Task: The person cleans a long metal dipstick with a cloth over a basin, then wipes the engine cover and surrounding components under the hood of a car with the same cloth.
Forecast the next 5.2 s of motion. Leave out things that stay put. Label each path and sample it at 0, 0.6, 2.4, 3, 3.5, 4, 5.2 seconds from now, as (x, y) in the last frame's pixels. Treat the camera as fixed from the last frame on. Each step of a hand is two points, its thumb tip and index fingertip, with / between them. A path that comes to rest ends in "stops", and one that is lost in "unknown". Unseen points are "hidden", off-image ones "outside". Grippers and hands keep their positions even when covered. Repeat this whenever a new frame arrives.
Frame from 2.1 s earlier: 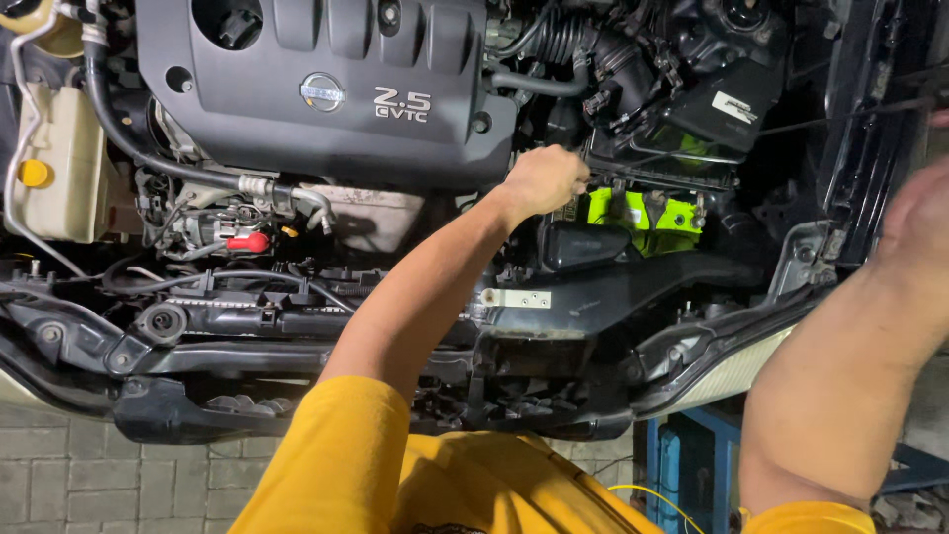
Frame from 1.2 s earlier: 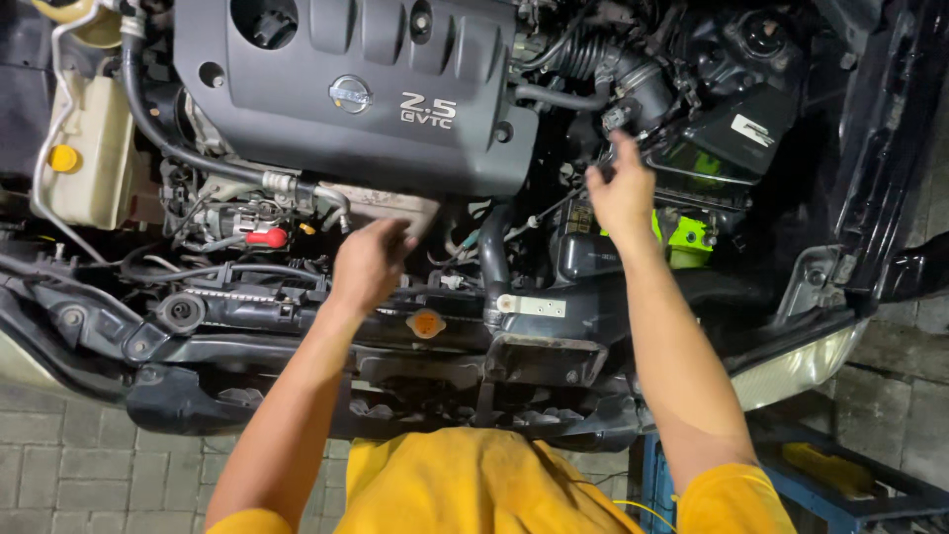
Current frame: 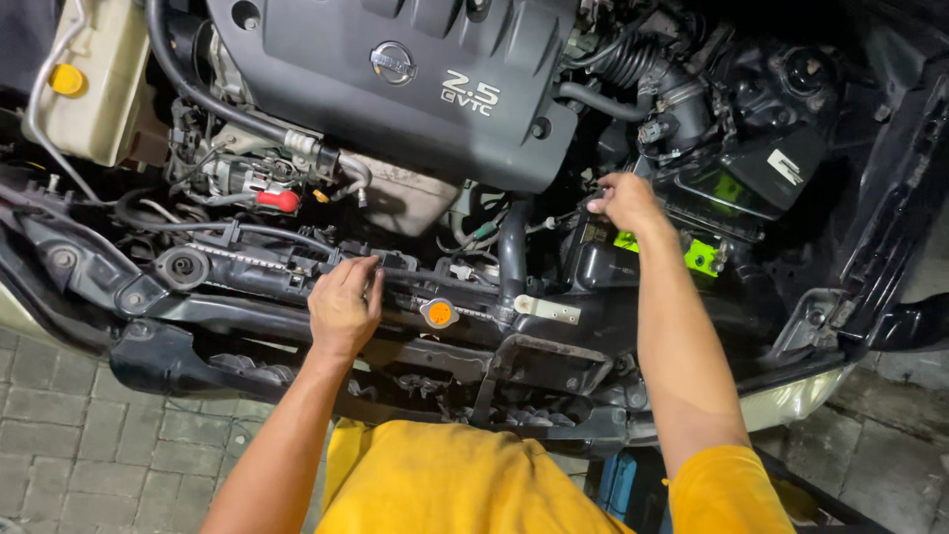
small off-white cloth: hidden hidden (512, 255) (402, 456) (498, 406) hidden (467, 352)
left hand: (380, 271)/(377, 259) (380, 272)/(379, 262) (454, 323)/(508, 272) (334, 327)/(387, 233) (473, 406)/(489, 386) (535, 477)/(553, 411) (478, 300)/(468, 309)
right hand: (590, 208)/(597, 186) (568, 226)/(579, 203) (517, 238)/(522, 210) (404, 451)/(392, 358) (548, 441)/(532, 349) (507, 476)/(490, 401) (445, 473)/(441, 404)

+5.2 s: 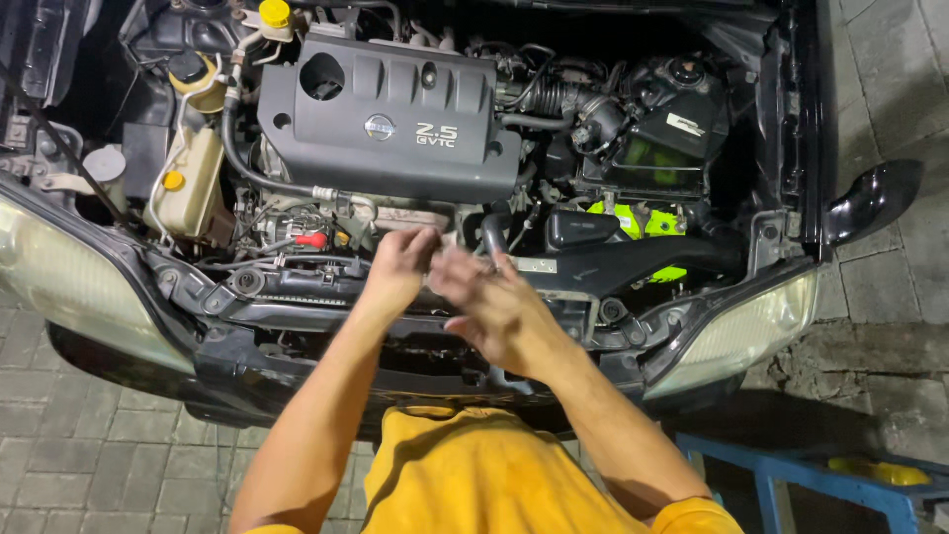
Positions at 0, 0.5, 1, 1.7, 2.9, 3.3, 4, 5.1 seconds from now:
small off-white cloth: (449, 255) (558, 209) (550, 126) (606, 111) (443, 69) (451, 55) outside outside
left hand: (456, 234)/(454, 251) (470, 252)/(472, 228) (418, 170)/(400, 106) (416, 168)/(396, 105) (403, 151)/(399, 102) (404, 162)/(399, 107) (411, 164)/(401, 108) (471, 14)/outside
right hand: (442, 323)/(427, 265) (550, 184)/(564, 189) (539, 121)/(546, 117) (600, 120)/(607, 99) (440, 78)/(433, 72) (438, 48)/(451, 56) outside (514, 1)/outside

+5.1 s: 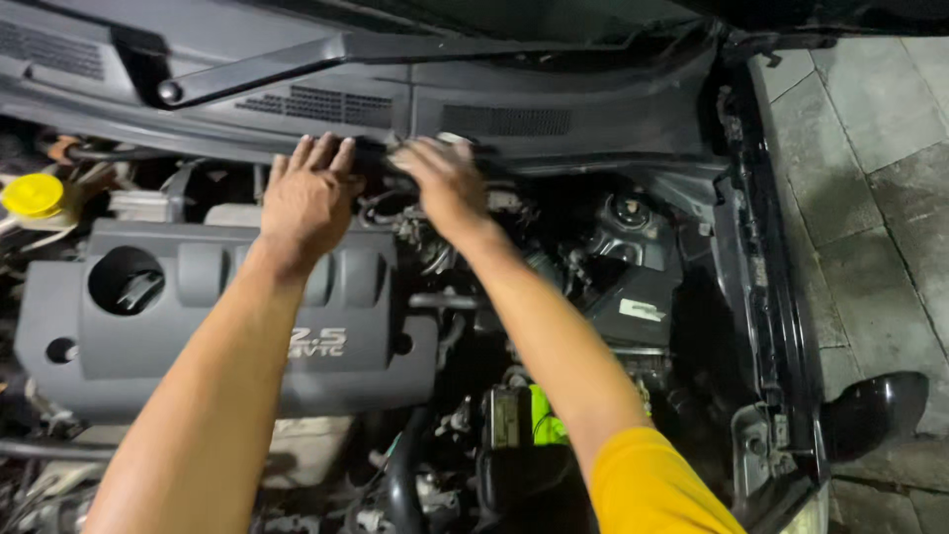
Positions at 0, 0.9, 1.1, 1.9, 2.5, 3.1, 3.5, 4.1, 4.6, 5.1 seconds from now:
small off-white cloth: (430, 145) (661, 152) (674, 119) (671, 123) (512, 132) (302, 110) hidden hidden hidden outside
left hand: (354, 190)/(347, 146) (368, 164)/(347, 150) (364, 164)/(346, 154) (363, 167)/(347, 152) (356, 171)/(345, 149) (327, 155)/(323, 116) (319, 161)/(328, 149) (63, 68)/(67, 71) (126, 125)/(115, 111) (27, 74)/outside
right hand: (414, 166)/(403, 155) (667, 161)/(654, 157) (663, 134)/(664, 128) (619, 134)/(636, 120) (428, 145)/(476, 126) (308, 82)/(327, 95) (392, 113)/(397, 95) (374, 136)/(396, 97) (361, 136)/(388, 95) (369, 142)/(394, 96)

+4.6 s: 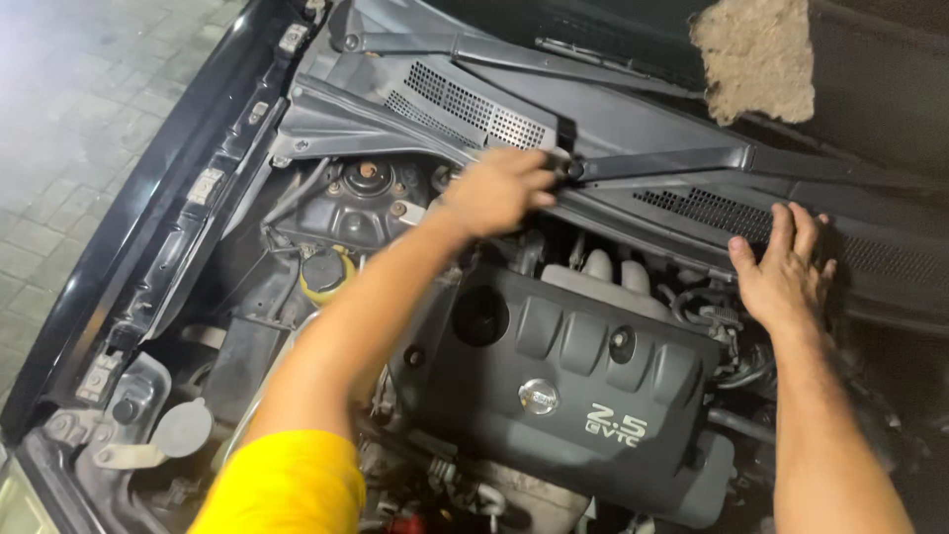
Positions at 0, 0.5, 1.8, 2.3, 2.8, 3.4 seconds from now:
small off-white cloth: hidden (446, 95) (426, 130) (274, 103) (237, 184) (285, 119)
left hand: (556, 201)/(546, 186) (507, 151)/(478, 94) (429, 160)/(428, 133) (286, 129)/(280, 114) (230, 205)/(226, 200) (276, 148)/(290, 138)

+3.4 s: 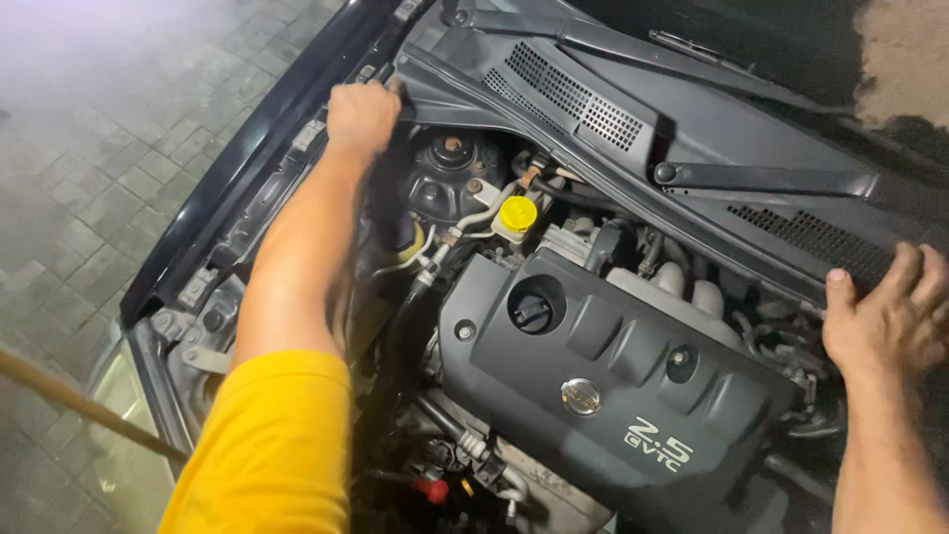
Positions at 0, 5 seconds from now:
small off-white cloth: (389, 85) (358, 329)
left hand: (376, 111)/(389, 104) (352, 357)/(352, 341)

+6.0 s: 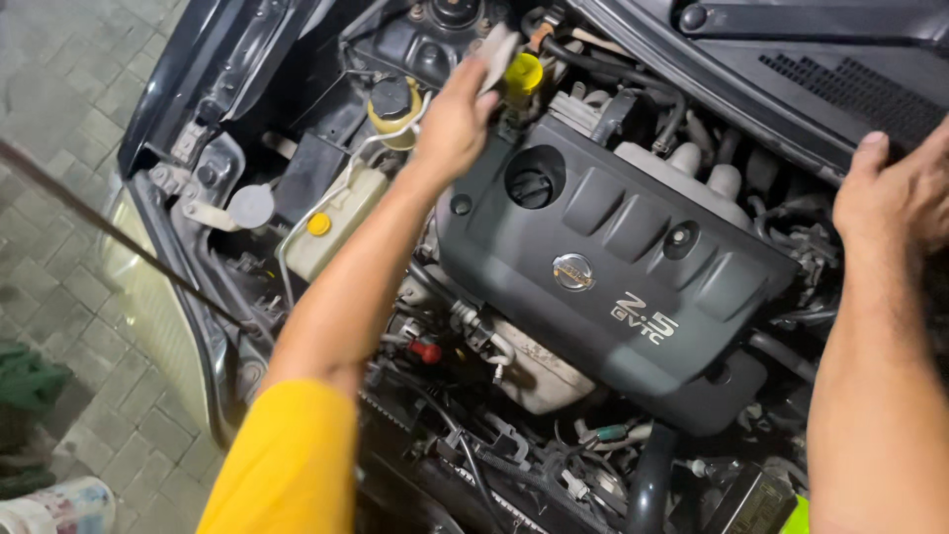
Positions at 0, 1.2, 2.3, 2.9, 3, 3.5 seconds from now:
small off-white cloth: (495, 53) (494, 43) hidden hidden hidden (694, 207)
left hand: (492, 104)/(487, 68) (542, 101)/(552, 61) (606, 72)/(596, 75) (673, 182)/(657, 174) (657, 178)/(644, 163) (678, 216)/(690, 215)

